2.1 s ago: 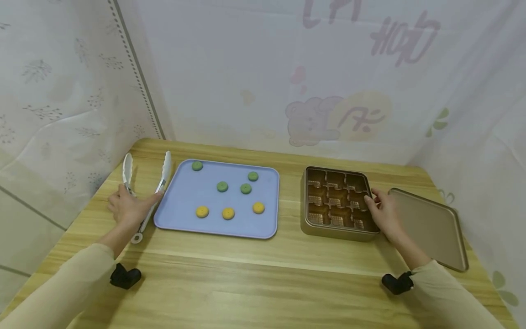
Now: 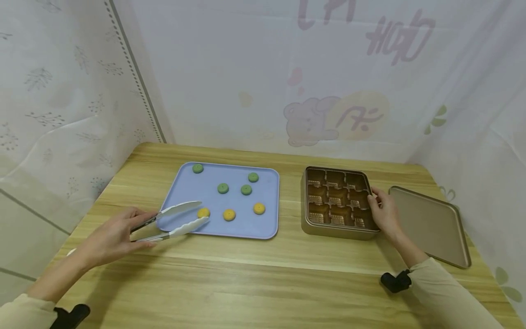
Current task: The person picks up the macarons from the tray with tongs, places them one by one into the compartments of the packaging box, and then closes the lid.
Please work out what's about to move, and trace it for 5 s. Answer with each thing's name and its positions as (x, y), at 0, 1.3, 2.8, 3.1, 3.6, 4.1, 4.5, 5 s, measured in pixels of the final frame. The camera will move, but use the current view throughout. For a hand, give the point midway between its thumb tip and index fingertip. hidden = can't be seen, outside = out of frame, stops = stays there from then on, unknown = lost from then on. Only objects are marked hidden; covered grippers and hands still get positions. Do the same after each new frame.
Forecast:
white and steel tongs: (148, 230) (150, 228) (250, 201) (267, 206) (280, 205) (285, 205) (286, 206) (273, 208)
yellow macaron: (204, 213) (205, 214) (293, 198) (312, 203) (319, 206) (323, 208) (319, 213) (316, 219)
left hand: (147, 231) (151, 229) (244, 204) (265, 207) (277, 207) (284, 207) (284, 208) (270, 210)

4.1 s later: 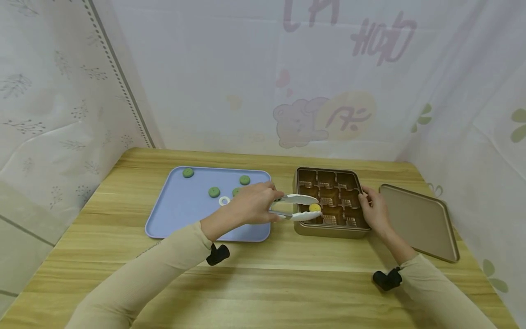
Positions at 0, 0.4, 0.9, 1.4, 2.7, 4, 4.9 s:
white and steel tongs: (276, 207) (278, 207) (264, 210) (203, 225) (169, 236) (194, 223) (282, 212)
yellow macaron: (315, 208) (312, 213) (308, 220) stops
yellow macaron: (221, 218) (221, 218) (221, 218) (221, 218) (221, 218) (242, 201) (326, 207)
left hand: (276, 209) (275, 210) (262, 213) (202, 225) (170, 238) (192, 221) (280, 214)

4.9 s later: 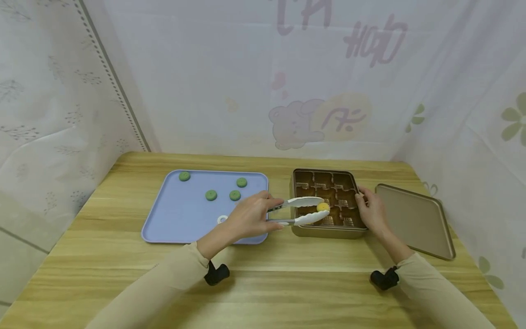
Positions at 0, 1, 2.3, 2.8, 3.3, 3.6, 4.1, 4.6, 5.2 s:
white and steel tongs: (279, 214) (299, 212) (261, 212) (215, 225) (205, 228) stops
yellow macaron: (323, 207) (334, 212) (327, 221) stops
left hand: (277, 215) (295, 214) (260, 213) (213, 224) (202, 228) stops

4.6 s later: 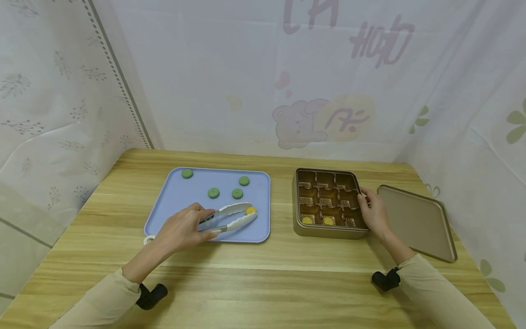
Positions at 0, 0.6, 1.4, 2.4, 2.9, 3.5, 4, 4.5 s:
white and steel tongs: (208, 225) (208, 223) (228, 209) (311, 212) (318, 214) (319, 214) (314, 212) (268, 211)
yellow macaron: (251, 211) (251, 208) (272, 197) (349, 208) (355, 213) (351, 220) stops
left hand: (206, 224) (207, 223) (227, 210) (307, 212) (315, 215) (316, 216) (310, 215) (265, 212)

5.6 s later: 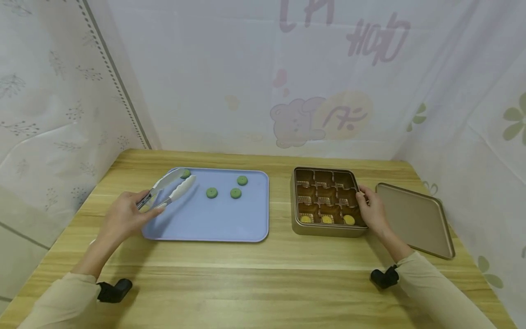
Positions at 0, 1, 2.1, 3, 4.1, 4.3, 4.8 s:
white and steel tongs: (150, 203) (150, 194) (151, 194) (153, 192) (191, 186) (209, 187) (260, 194)
green macaron: (186, 174) (186, 174) (186, 172) (190, 170) (231, 165) (251, 167) (301, 183)
left hand: (148, 201) (147, 191) (148, 191) (151, 190) (190, 185) (207, 185) (257, 195)

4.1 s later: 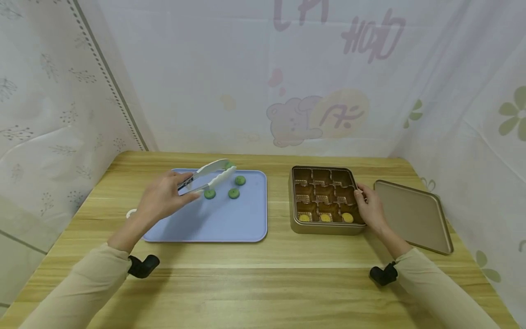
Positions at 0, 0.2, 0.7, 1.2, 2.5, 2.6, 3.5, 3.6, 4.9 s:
white and steel tongs: (188, 187) (206, 187) (258, 193) (271, 198) (227, 206) (215, 208) (168, 216) stops
green macaron: (228, 165) (248, 167) (299, 182) (308, 191) (302, 198) stops
left hand: (187, 186) (204, 186) (255, 195) (269, 200) (224, 206) (213, 208) (164, 214) stops

